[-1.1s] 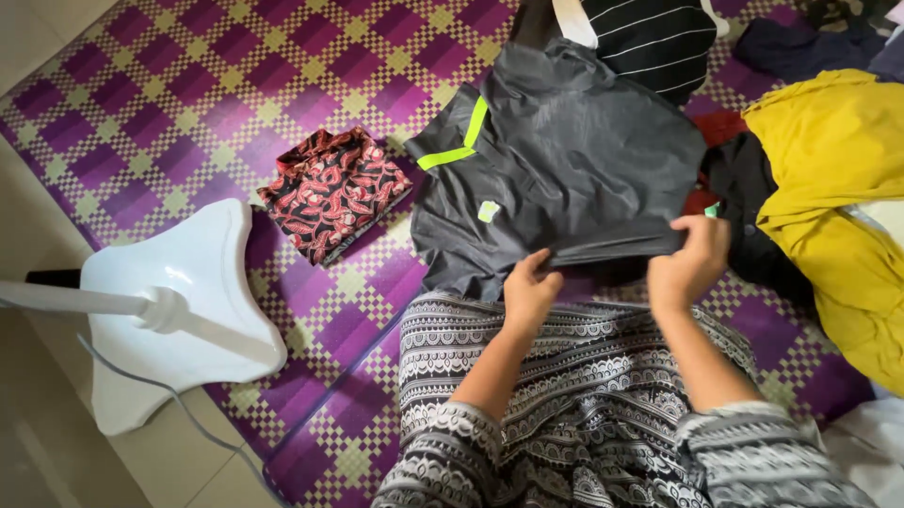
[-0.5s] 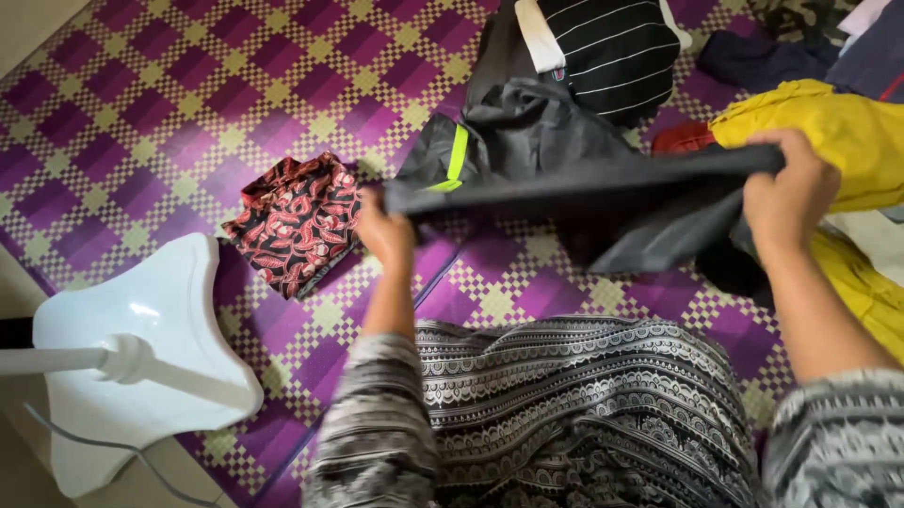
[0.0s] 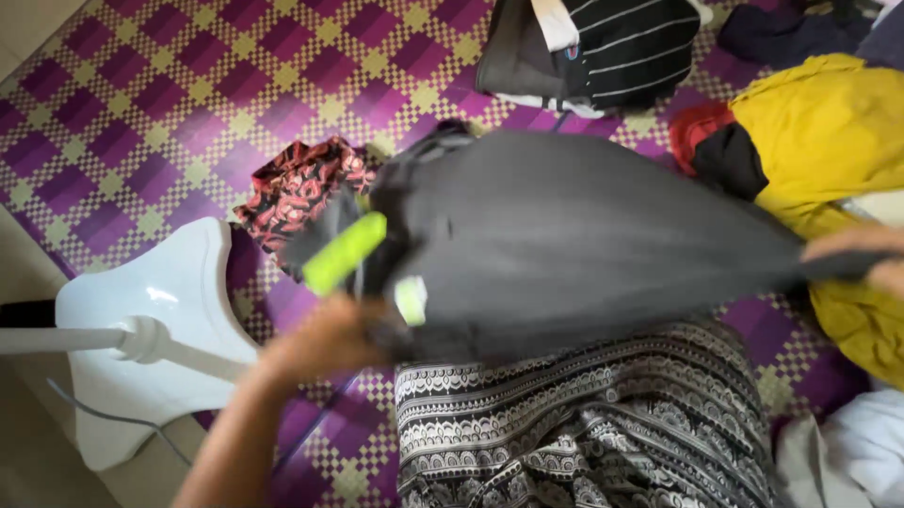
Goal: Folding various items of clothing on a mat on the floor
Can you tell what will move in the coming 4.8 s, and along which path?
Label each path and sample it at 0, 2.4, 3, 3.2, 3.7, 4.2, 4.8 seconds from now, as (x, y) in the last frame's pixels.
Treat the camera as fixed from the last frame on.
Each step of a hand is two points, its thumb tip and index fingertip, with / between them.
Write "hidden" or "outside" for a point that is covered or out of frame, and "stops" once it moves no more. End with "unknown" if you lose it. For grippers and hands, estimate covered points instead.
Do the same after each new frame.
dark grey shirt with neon green collar trim: (551, 240) (533, 51) (533, 201) (524, 199) (549, 156) (540, 226) (528, 223)
left hand: (384, 350)/(396, 336) (184, 36)/(174, 52) (324, 242)/(323, 242) (315, 212)/(309, 218) (276, 203)/(273, 208) (345, 303)/(341, 304) (345, 309)/(337, 317)

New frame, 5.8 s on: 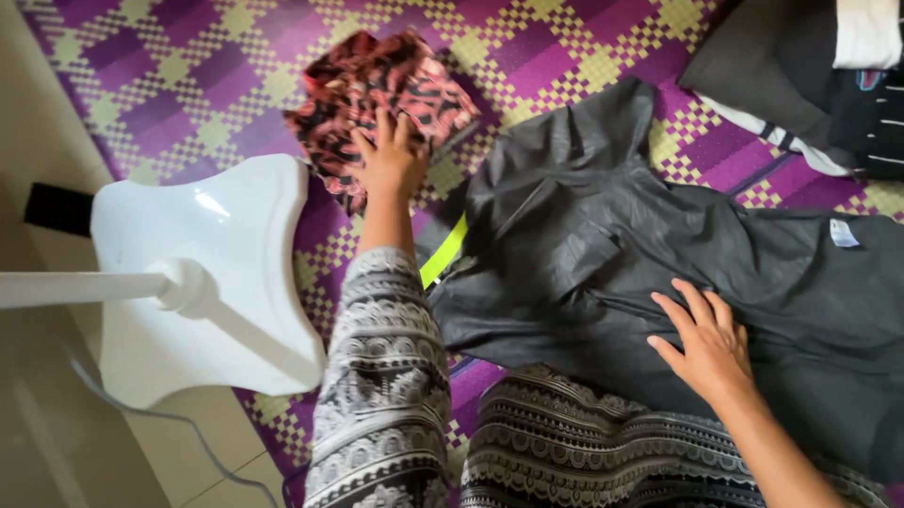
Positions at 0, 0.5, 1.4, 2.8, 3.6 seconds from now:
dark grey shirt with neon green collar trim: (678, 275) (675, 286) (668, 296) (661, 295) (661, 293)
left hand: (431, 148)/(406, 117) (446, 211)/(440, 217) (474, 284)/(460, 251) (468, 249)/(465, 253) (458, 244)/(453, 242)
right hand: (653, 345)/(658, 299) (650, 342)/(656, 292) (865, 436)/(893, 414) (900, 399)/outside outside

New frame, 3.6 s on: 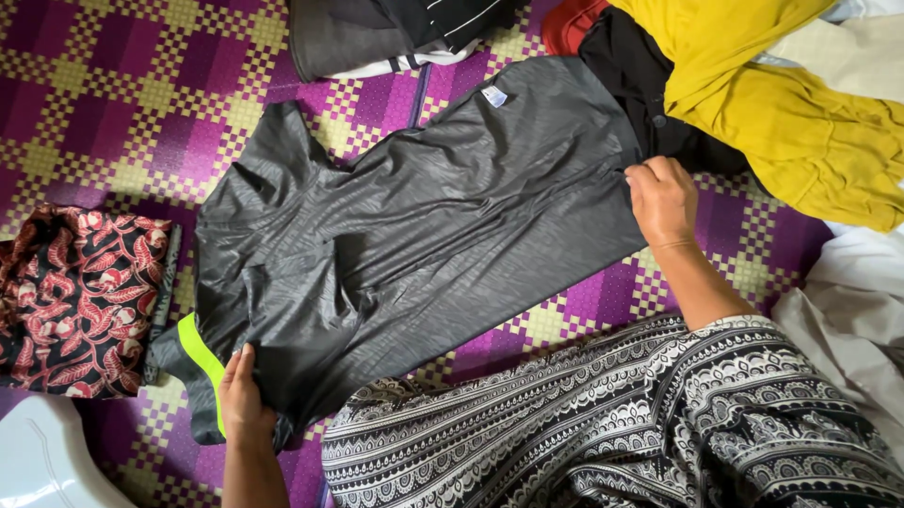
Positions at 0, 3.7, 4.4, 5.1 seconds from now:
dark grey shirt with neon green collar trim: (417, 247) (440, 234) (452, 221) (454, 236)
left hand: (248, 346)/(248, 345) (157, 357)/(163, 363) (213, 366)/(207, 365) (245, 411)/(239, 417)
right hand: (630, 173)/(627, 175) (705, 167)/(698, 160) (672, 216)/(666, 200) (672, 257)/(687, 217)

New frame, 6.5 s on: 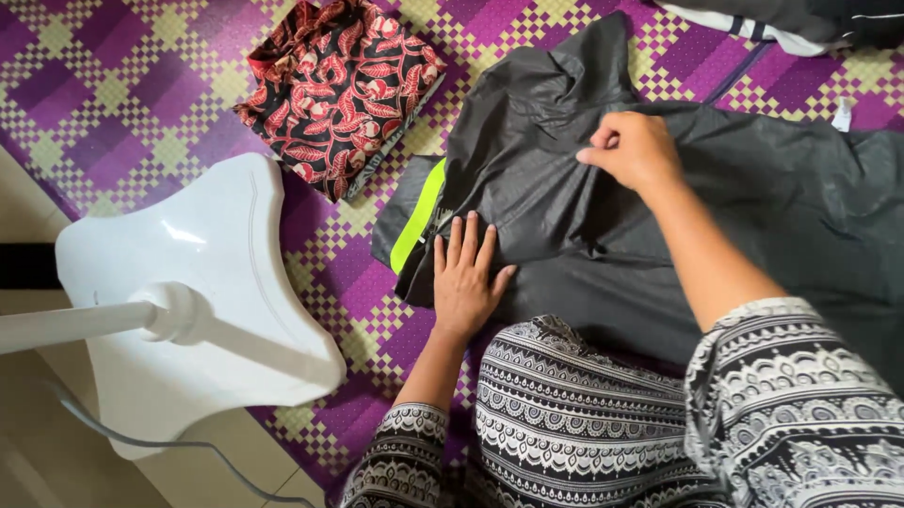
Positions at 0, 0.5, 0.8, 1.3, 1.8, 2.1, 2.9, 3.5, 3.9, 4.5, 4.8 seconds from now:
dark grey shirt with neon green collar trim: (671, 226) (656, 220) (639, 220) (638, 224) (638, 214) (637, 216) (632, 215) (638, 218) (642, 217) (663, 224) (643, 212)
left hand: (512, 267)/(492, 228) (512, 267)/(489, 219) (461, 250)/(454, 240) (432, 204)/(490, 214) (427, 211)/(428, 193) (389, 196)/(374, 195) (372, 176)/(358, 166) (367, 206)/(357, 209) (455, 215)/(435, 207) (468, 175)/(464, 156) (492, 173)/(474, 130)
right hand: (583, 160)/(593, 149) (578, 183)/(600, 156) (573, 181)/(591, 164) (519, 257)/(500, 246) (550, 267)/(553, 238) (551, 268)/(556, 238) (552, 269)/(561, 239) (553, 268)/(561, 237) (550, 267)/(558, 237) (606, 217)/(611, 206) (830, 177)/(831, 166)

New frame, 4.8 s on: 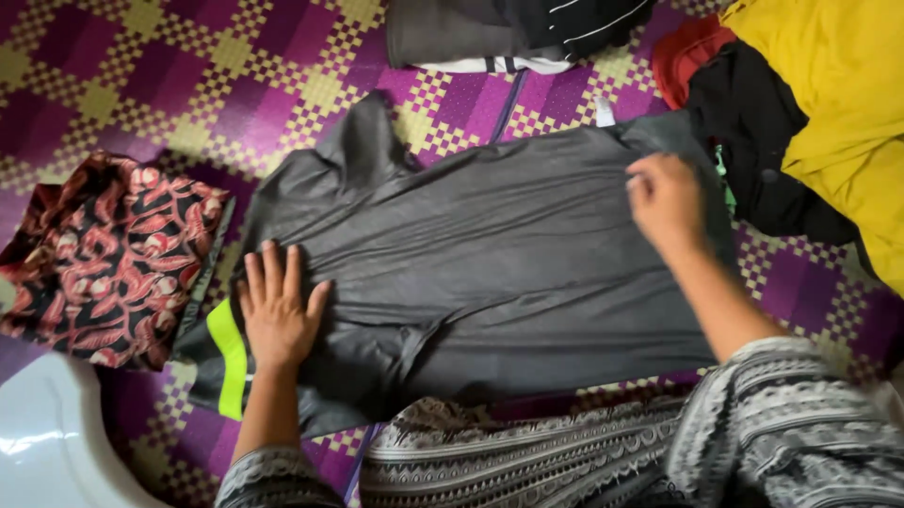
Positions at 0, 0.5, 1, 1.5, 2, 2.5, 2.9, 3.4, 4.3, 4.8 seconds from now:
dark grey shirt with neon green collar trim: (487, 268) (507, 256) (500, 246) (498, 272) (508, 300) (512, 293) (499, 309) (494, 311) (477, 304) (518, 295)
left hand: (327, 285)/(294, 248) (274, 215)/(256, 206) (246, 189)/(229, 183) (205, 240)/(188, 243) (247, 331)/(238, 320) (282, 296)/(269, 296) (264, 310)/(266, 307) (296, 348)/(294, 327) (412, 359)/(394, 312) (428, 368)/(408, 316)
right hand: (634, 177)/(630, 168) (650, 121)/(662, 107) (691, 111)/(704, 96) (767, 161)/(764, 150) (746, 259)/(736, 245) (458, 253)/(454, 243) (394, 270)/(400, 253) (403, 308)/(381, 287) (716, 250)/(745, 250) (710, 247)/(743, 247)

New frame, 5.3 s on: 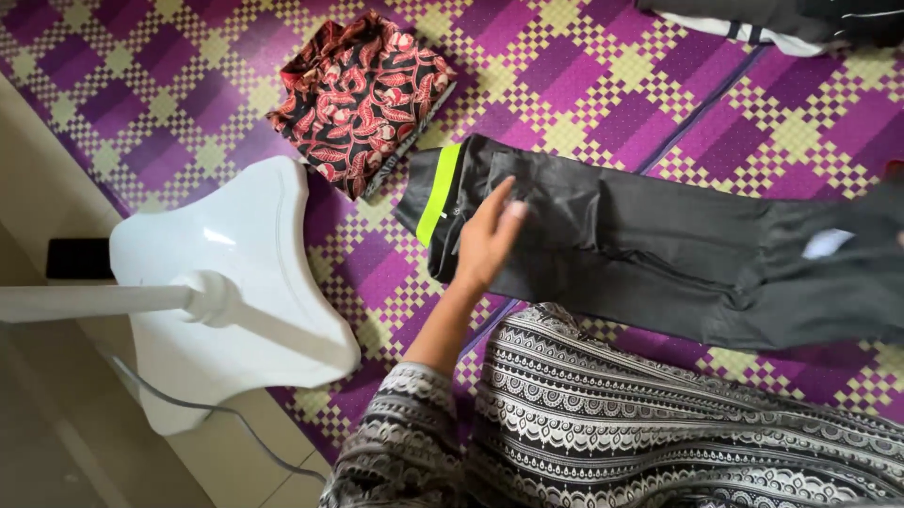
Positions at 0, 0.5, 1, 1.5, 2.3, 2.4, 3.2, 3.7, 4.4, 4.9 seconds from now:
dark grey shirt with neon green collar trim: (664, 254) (546, 233) (542, 232) (546, 232) (474, 202) (472, 203) (468, 215) (470, 222) (494, 157) (493, 203)
left hand: (523, 212)/(512, 178) (431, 187)/(454, 189) (456, 199)/(456, 185) (468, 193)/(462, 160) (480, 264)/(476, 246) (481, 254)/(476, 250) (470, 258)/(491, 259) (472, 261)/(501, 261) (391, 241)/(444, 224) (441, 239)/(461, 237)
right hand: (808, 197)/(840, 144) (530, 242)/(548, 180) (637, 207)/(645, 197) (659, 215)/(690, 218) (481, 196)/(505, 143) (462, 195)/(483, 147) (496, 202)/(542, 198) (486, 201)/(518, 189) (507, 238)/(469, 201) (538, 219)/(529, 212)

